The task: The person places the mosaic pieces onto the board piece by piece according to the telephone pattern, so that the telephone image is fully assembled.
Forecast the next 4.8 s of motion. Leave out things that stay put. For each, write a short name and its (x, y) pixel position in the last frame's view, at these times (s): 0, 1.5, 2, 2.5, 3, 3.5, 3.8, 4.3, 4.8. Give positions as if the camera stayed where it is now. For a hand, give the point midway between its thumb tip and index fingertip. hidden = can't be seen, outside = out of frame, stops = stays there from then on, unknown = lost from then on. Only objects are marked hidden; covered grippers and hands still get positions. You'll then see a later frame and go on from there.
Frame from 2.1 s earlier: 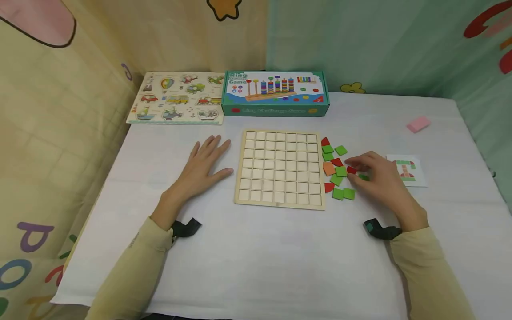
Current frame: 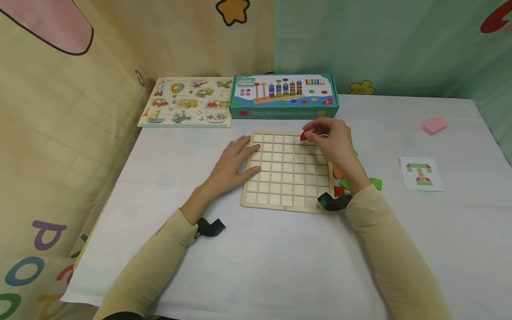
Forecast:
red quarter-circle tile: (304, 137) (310, 150) stops
red quarter-circle tile: (334, 144) (334, 144) (333, 147) (336, 145) (305, 139) (282, 145) (273, 146) (266, 148) (267, 150)
right hand: (304, 130) (336, 133) (331, 144) (333, 145) (308, 134) (283, 140) (274, 143) (267, 148) (264, 150)

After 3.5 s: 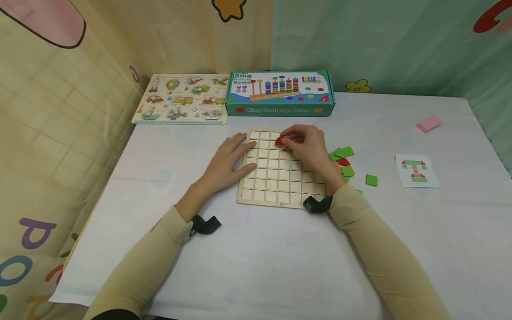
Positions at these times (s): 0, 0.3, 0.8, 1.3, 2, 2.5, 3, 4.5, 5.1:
red quarter-circle tile: (279, 141) (270, 143) (263, 145) stops
green square tile: (341, 152) (341, 152) (341, 152) (341, 152) (341, 152) (341, 152) hidden (306, 137) (296, 143)
right hand: (280, 137) (270, 140) (263, 145) (260, 147) (260, 143) (266, 143) (316, 138) (306, 134) (296, 139)

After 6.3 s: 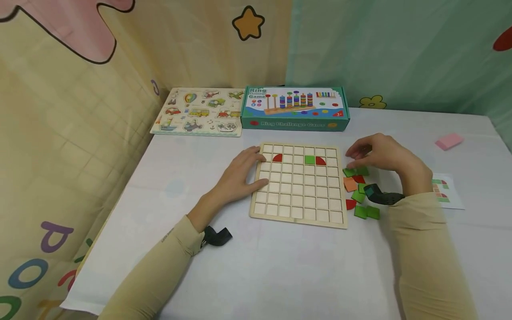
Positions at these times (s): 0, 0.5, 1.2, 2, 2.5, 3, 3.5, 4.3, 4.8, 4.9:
green square tile: (362, 171) (360, 170) (359, 166) (302, 152) (298, 151) (298, 153) stops
right hand: (346, 161) (357, 171) (355, 167) (301, 147) (294, 149) (294, 153) (306, 153) (339, 153) (350, 170) (350, 171)

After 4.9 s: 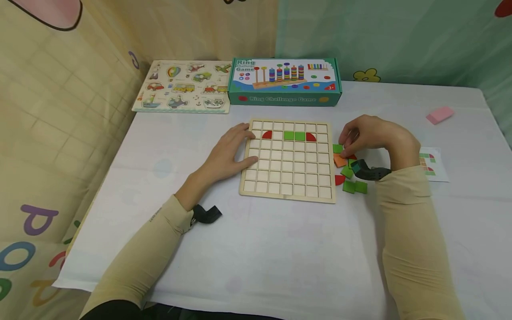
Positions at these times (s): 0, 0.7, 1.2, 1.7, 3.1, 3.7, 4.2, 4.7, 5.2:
green square tile: (338, 148) (338, 147) (309, 132) (284, 133) (277, 134) stops
orange square tile: (340, 160) (340, 160) (340, 160) (340, 160) (340, 160) (335, 157) (308, 142) (289, 145) (288, 145)
right hand: (340, 150) (336, 146) (308, 125) (285, 127) (324, 136) (337, 158) (311, 140) (291, 140) (288, 144)

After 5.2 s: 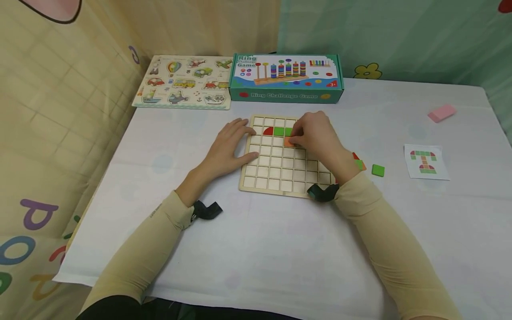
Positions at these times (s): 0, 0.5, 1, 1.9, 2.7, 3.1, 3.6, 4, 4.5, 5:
green square tile: (356, 163) (356, 163) (356, 163) (310, 146) (263, 140) stops
orange square tile: (339, 158) (339, 158) (339, 158) (339, 158) (339, 158) (339, 158) (339, 157) (340, 157) (339, 149) (299, 143)
right hand: (289, 141) (294, 133) (350, 145) (307, 147) (262, 140) (262, 145) (315, 146) (337, 155) (335, 148) (297, 138)

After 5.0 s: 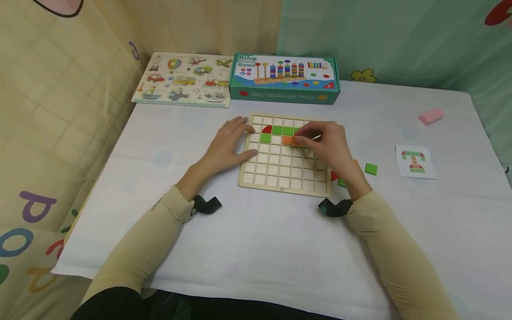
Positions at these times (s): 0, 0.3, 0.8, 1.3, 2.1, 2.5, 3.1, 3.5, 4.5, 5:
orange square tile: (297, 141) (288, 144) (286, 149) stops
red quarter-circle tile: (345, 156) (345, 156) (345, 156) (344, 155) (342, 154) (340, 153) (306, 145) (278, 155) (275, 159) (275, 159)
right hand: (296, 137) (286, 141) (285, 149) (312, 136) (340, 156) (337, 157) (304, 140) (279, 150) (298, 149) (344, 156)

